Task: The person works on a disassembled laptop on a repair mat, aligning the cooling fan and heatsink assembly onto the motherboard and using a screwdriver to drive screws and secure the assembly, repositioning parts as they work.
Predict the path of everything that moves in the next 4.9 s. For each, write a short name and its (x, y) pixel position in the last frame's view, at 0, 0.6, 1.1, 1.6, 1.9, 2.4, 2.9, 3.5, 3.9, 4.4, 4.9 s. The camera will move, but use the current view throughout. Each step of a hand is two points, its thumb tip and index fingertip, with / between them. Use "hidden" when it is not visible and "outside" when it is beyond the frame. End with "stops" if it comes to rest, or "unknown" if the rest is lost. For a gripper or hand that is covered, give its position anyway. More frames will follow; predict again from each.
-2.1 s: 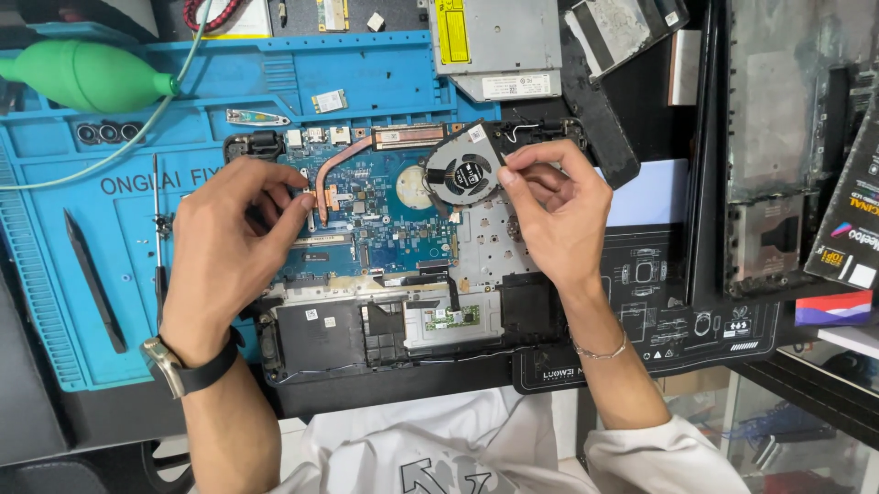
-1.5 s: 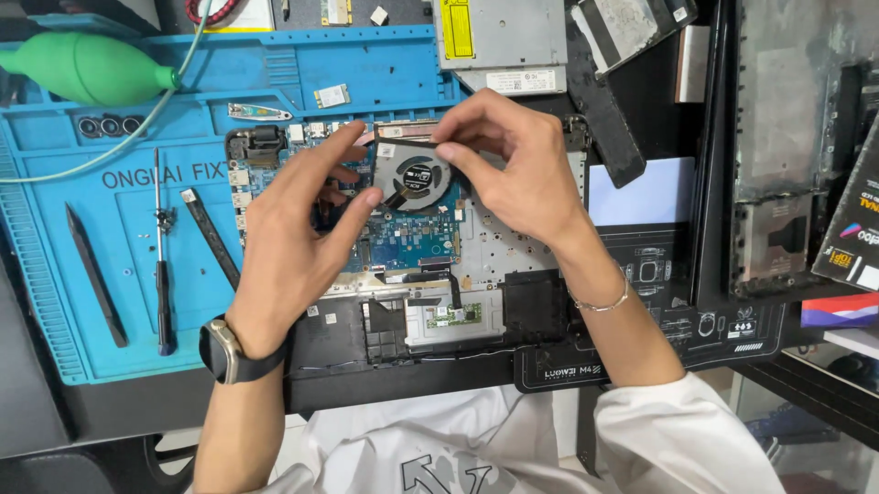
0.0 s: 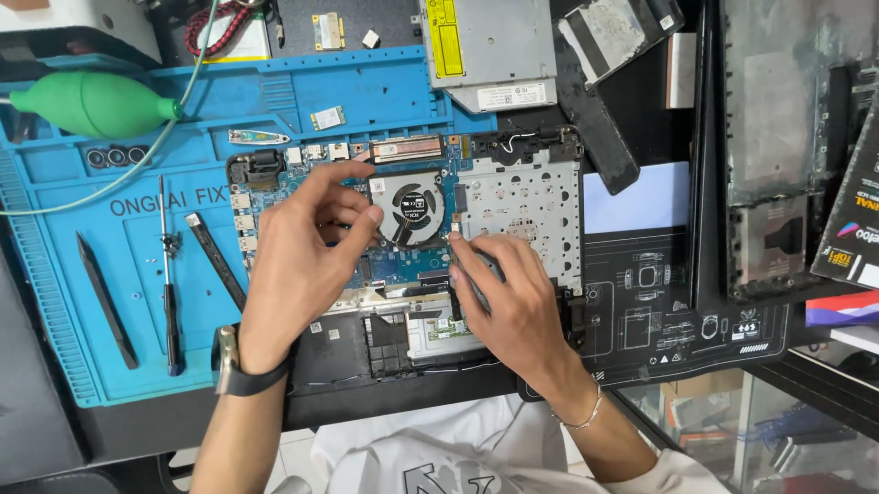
left hand: (379, 214)/(373, 173) (405, 235)/(368, 155) (383, 241)/(372, 156) (370, 228)/(374, 156) (370, 228)/(373, 160) (366, 228)/(374, 160) (373, 224)/(378, 158) (368, 222)/(378, 160) (370, 224)/(377, 165) (388, 224)/(379, 165) (400, 233)/(383, 166)
right hand: (458, 270)/(453, 236) (461, 271)/(453, 235) (460, 263)/(449, 208) (457, 264)/(448, 215) (458, 264)/(449, 213) (459, 271)/(453, 213) (460, 274)/(458, 208) (456, 279)/(453, 210) stops

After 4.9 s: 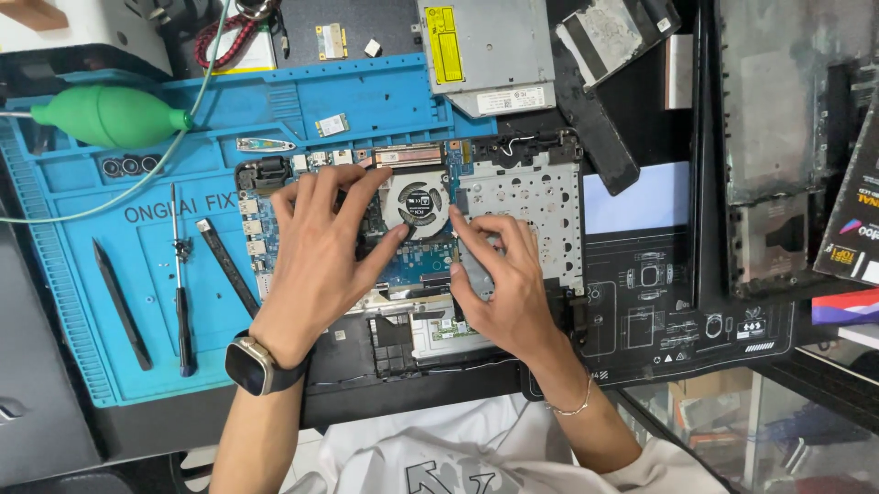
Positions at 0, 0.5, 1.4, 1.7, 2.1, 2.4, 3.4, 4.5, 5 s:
left hand: (403, 232)/(385, 167) (404, 232)/(386, 169) (432, 255)/(427, 192) (434, 251)/(426, 192) (439, 247)/(433, 183) (448, 246)/(430, 181) (414, 234)/(385, 180) (316, 244)/(308, 210) (316, 247)/(319, 217)
right hand: (458, 267)/(453, 210) (457, 267)/(454, 202) (458, 272)/(452, 203) (459, 269)/(454, 198) (458, 270)/(452, 201) (460, 265)/(449, 202) (446, 233)/(447, 168) (450, 176)/(445, 140) (452, 176)/(445, 142)

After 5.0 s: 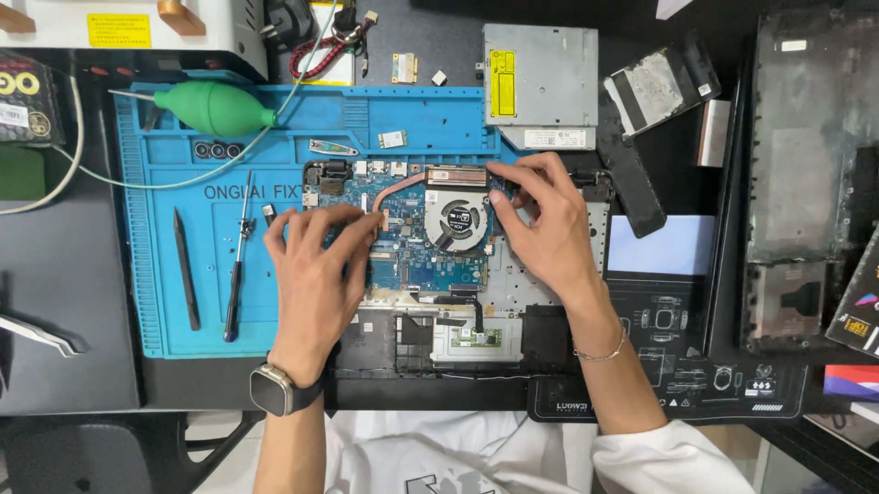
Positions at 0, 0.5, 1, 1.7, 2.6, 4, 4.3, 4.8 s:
left hand: (366, 240)/(374, 214) (369, 237)/(377, 200) (374, 239)/(384, 209) (371, 254)/(378, 209) (408, 263)/(381, 221) (444, 255)/(446, 211) stops
right hand: (494, 195)/(492, 165) (493, 196)/(493, 165) (493, 195)/(493, 166) (491, 205)/(493, 188) (489, 212)/(490, 164) (488, 253)/(489, 209) stops

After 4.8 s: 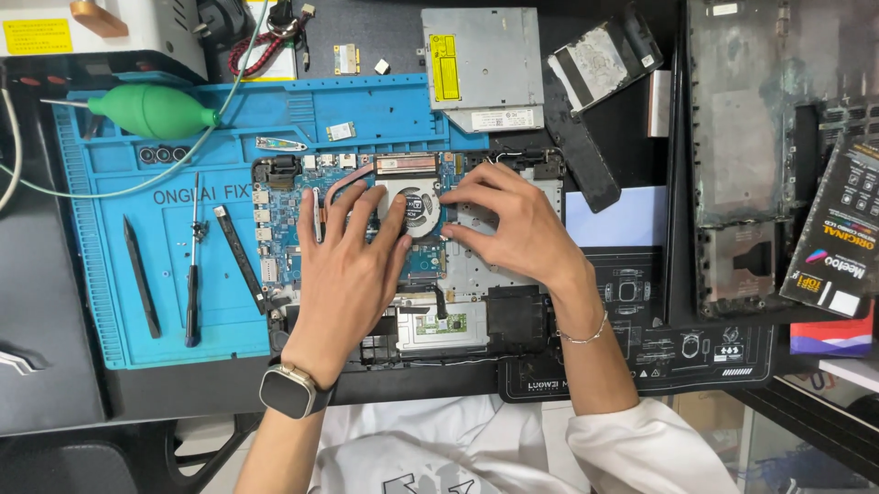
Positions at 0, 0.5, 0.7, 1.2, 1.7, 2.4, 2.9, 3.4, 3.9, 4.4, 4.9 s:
black-handled precision screwdriver: (194, 261) (194, 261) (194, 261) (194, 261) (194, 261) (194, 261) (187, 263) (170, 267) (380, 273) (389, 270) (373, 263)
left hand: (405, 242)/(399, 201) (407, 246)/(401, 200) (409, 247)/(403, 199) (426, 249)/(414, 201) (366, 258)/(361, 206) (370, 280)/(371, 240) (194, 294)/(168, 280) (175, 303)/(168, 303) (349, 305)/(350, 293) (359, 302)/(359, 292) (355, 297)/(345, 286)
right hand: (448, 234)/(444, 200) (448, 237)/(440, 203) (448, 237)/(440, 203) (448, 235)/(441, 203) (447, 231)/(440, 198) (442, 233)/(435, 202) (441, 228)/(433, 201) (440, 219)/(434, 199) (407, 278)/(407, 247) (420, 256)/(415, 250) (413, 262)/(413, 255)

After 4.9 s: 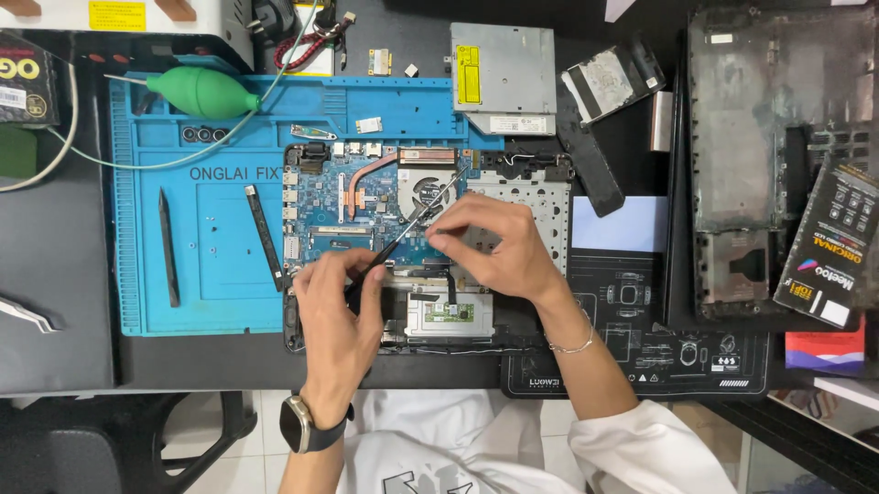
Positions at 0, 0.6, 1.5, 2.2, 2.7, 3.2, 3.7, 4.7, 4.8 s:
black-handled precision screwdriver: (397, 242) (418, 236) (396, 243) (387, 246) (361, 251) (375, 265) (370, 264) (360, 219) (379, 212)
tiny screw: hidden hidden hidden (445, 222) (469, 206) (466, 212) (458, 216) hidden hidden
left hand: (379, 271)/(370, 259) (396, 268)/(391, 258) (366, 267)/(367, 258) (358, 271)/(357, 262) (333, 277)/(335, 267) (340, 286)/(342, 280) (336, 288)/(329, 275) (323, 249)/(341, 212) (337, 249)/(365, 200)
right hand: (437, 239)/(437, 232) (433, 228)/(429, 206) (443, 228)/(437, 212) (451, 223)/(452, 216) (485, 204)/(495, 196) (478, 212)/(486, 198) (471, 219)/(473, 201) (441, 238)/(426, 224) (443, 238)/(425, 223)

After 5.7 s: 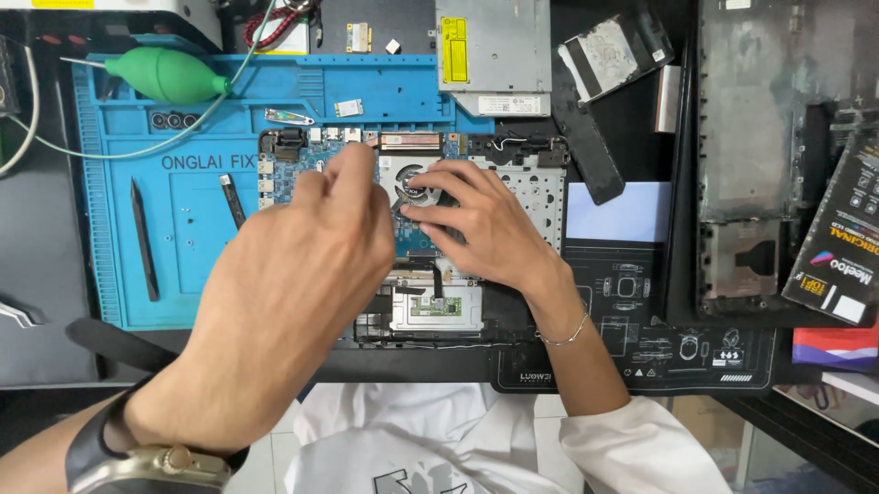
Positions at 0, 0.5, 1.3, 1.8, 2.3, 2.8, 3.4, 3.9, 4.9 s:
black-handled precision screwdriver: hidden hidden hidden (364, 206) (364, 233) (361, 235) (313, 235) (323, 227) (362, 178)
left hand: (340, 237)/(338, 213) (342, 227)/(342, 200) (342, 228)/(339, 210) (313, 233)/(319, 204) (310, 235)/(295, 232) (306, 233)/(298, 237) (255, 242)/(249, 247) (271, 232)/(263, 238) (345, 187)/(324, 177)
right hand: (424, 230)/(406, 216) (429, 232)/(418, 221) (427, 232)/(412, 218) (425, 229)/(408, 212) (414, 247)/(411, 221) (423, 235)/(422, 223) (436, 214)/(440, 203) (445, 206)/(450, 198) (448, 203)/(444, 163)

